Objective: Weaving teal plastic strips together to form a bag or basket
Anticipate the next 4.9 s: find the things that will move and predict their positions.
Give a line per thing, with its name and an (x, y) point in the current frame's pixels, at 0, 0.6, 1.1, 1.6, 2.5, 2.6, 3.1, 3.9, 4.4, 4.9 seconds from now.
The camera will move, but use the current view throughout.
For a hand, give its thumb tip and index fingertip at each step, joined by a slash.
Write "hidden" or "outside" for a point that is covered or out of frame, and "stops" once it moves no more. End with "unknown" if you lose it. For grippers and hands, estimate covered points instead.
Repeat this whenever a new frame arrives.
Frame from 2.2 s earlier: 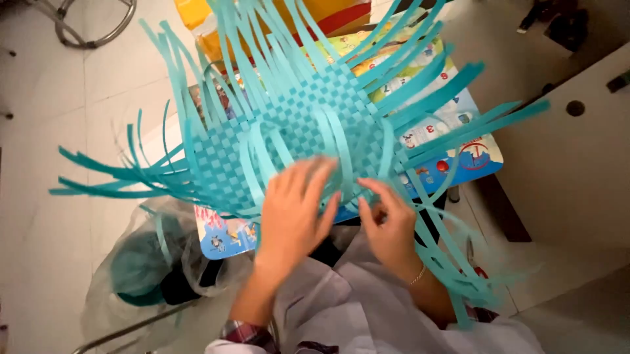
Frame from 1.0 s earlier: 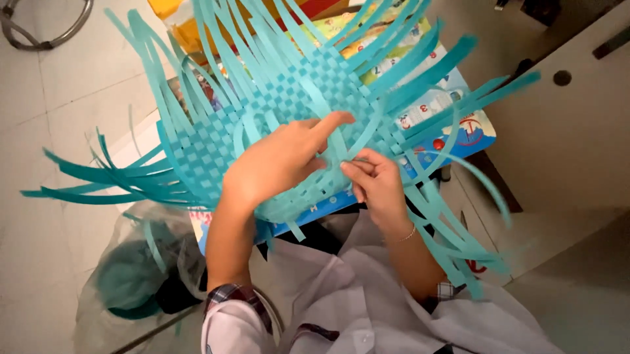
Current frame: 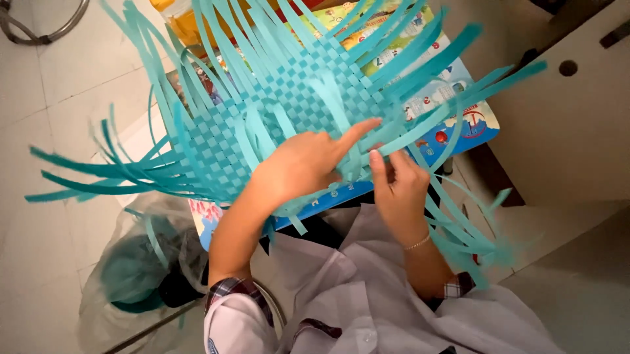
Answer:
teal woven plastic strip basket: (288, 126) (289, 125) (291, 123) (288, 125) (283, 126) (282, 124) (268, 128) (241, 134) stops
left hand: (336, 176)/(372, 124) (335, 182)/(377, 106) (326, 166)/(372, 110) (327, 170)/(365, 112) (271, 201)/(264, 198) (278, 210)/(261, 203) (286, 211)/(264, 205) (254, 152)/(199, 107) (242, 119)/(258, 107) (242, 123)/(257, 95)
right hand: (378, 153)/(377, 145) (354, 173)/(355, 166) (353, 165)/(363, 160) (360, 172)/(352, 165) (318, 188)/(313, 160) (316, 189)/(313, 160) (313, 187)/(313, 173) (291, 177)/(278, 160) (249, 213)/(246, 189) (253, 216)/(259, 198)

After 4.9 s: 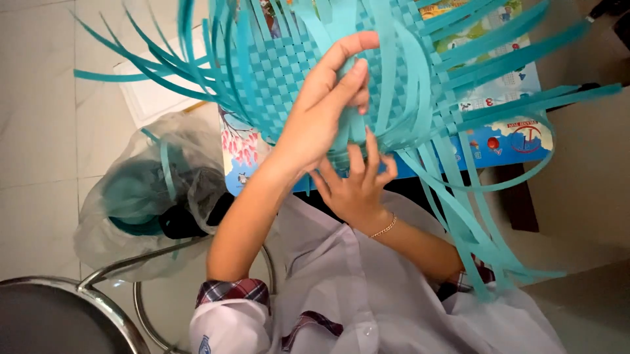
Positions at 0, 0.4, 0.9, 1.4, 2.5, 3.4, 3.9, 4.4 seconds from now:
teal woven plastic strip basket: (337, 81) (343, 77) (344, 74) (342, 75) (338, 76) (330, 78) (358, 74) (363, 73)
left hand: (363, 65)/(382, 39) (377, 83)/(404, 64) (345, 117)/(299, 52) (327, 150)/(322, 134) (285, 138)/(293, 123) (277, 144)/(275, 133) (319, 146)/(323, 142) (319, 141)/(336, 152)
right hand: (313, 171)/(322, 154) (327, 178)/(335, 164) (379, 160)/(371, 151) (371, 140)/(374, 135) (370, 147)/(377, 140) (383, 149)/(405, 145) (419, 138)/(434, 135) (420, 200)/(431, 191)

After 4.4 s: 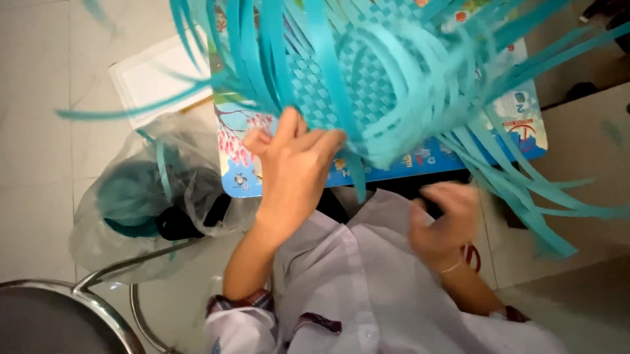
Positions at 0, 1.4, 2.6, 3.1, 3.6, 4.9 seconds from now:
teal woven plastic strip basket: (359, 74) (386, 60) (358, 110) (353, 107) (353, 109) (331, 118)
left hand: (316, 141)/(333, 152) (354, 89)/(356, 87) (321, 219)/(317, 216) outside (369, 349)/(404, 308) (396, 254)/(410, 241)
right hand: (417, 200)/(428, 190) (393, 162)/(376, 165) (422, 207)/(404, 207) (424, 188)/(424, 183) (436, 185)/(447, 173) (428, 197)/(420, 189)

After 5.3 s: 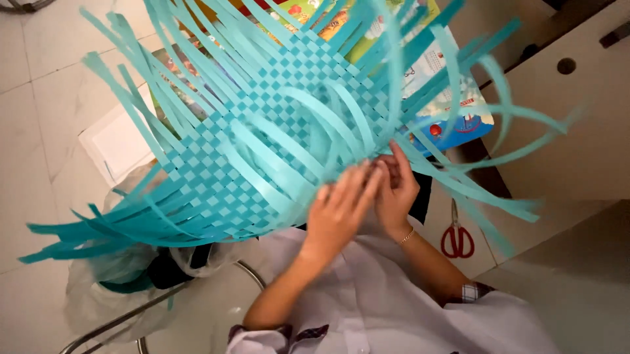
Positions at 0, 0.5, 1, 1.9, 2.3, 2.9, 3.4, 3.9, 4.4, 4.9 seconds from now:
teal woven plastic strip basket: (279, 140) (275, 125) (259, 127) (279, 134) (283, 136) (276, 135) (279, 134) stops
left hand: (365, 190)/(382, 171) (308, 141)/(315, 121) (294, 209)/(296, 197) (306, 138)/(298, 135) (313, 158)/(322, 125) (328, 141)/(331, 128) (349, 172)/(346, 172) (341, 150)/(325, 136) (349, 166)/(349, 166) (344, 160)/(350, 156)
right hand: (383, 162)/(393, 144) (356, 150)/(360, 160) (315, 148)/(333, 174) (343, 169)/(352, 192) (342, 150)/(352, 151) (326, 169)/(333, 150) (350, 156)/(356, 151) (356, 152)/(355, 154) (356, 143)/(355, 143) (361, 155)/(354, 145)

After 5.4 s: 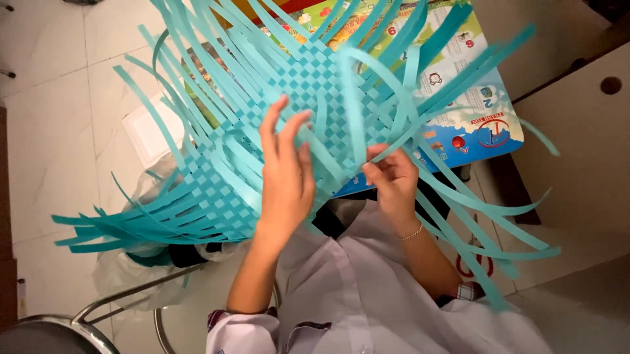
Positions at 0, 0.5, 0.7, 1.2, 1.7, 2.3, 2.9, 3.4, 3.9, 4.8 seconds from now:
left hand: (301, 142)/(309, 112) (315, 162)/(312, 132) (325, 161)/(322, 128) (336, 157)/(314, 120) (341, 163)/(314, 123) (343, 153)/(331, 117) (319, 169)/(317, 144) (309, 167)/(305, 135) (326, 167)/(309, 125) (334, 156)/(338, 122)
right hand: (365, 165)/(370, 150) (362, 158)/(365, 150) (361, 162)/(363, 155) (358, 165)/(362, 158) (360, 163)/(364, 159) (366, 162)/(361, 158) (358, 164)/(359, 154) (352, 167)/(361, 153) (350, 165)/(362, 151) (366, 157)/(359, 149)

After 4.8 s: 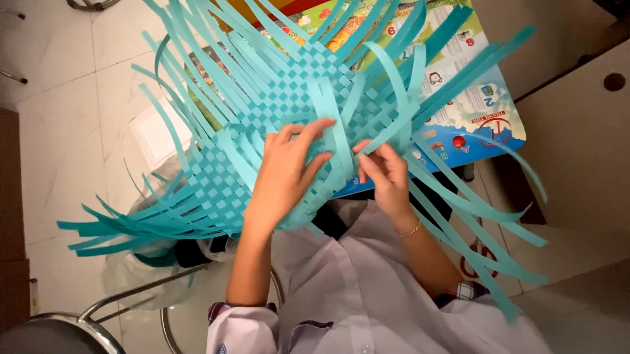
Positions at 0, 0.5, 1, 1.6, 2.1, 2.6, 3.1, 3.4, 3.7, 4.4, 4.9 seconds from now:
teal woven plastic strip basket: (291, 134) (291, 139) (278, 140) (278, 143) (276, 143) (277, 142) (278, 141) stops
left hand: (331, 156)/(333, 122) (318, 159)/(314, 109) (327, 172)/(329, 123) (301, 165)/(311, 107) (319, 173)/(296, 104) (300, 177)/(309, 124) (302, 176)/(308, 127) (301, 170)/(292, 124) (306, 169)/(316, 157) (302, 158)/(300, 156) (316, 167)/(310, 169)
right hand: (364, 157)/(357, 149) (368, 158)/(367, 151) (330, 184)/(346, 150) (348, 159)/(352, 149) (329, 163)/(322, 149) (320, 154)/(316, 146) (307, 170)/(320, 157) (320, 155)/(335, 159) (321, 159)/(314, 160) (331, 158)/(321, 148) (337, 162)/(345, 150)

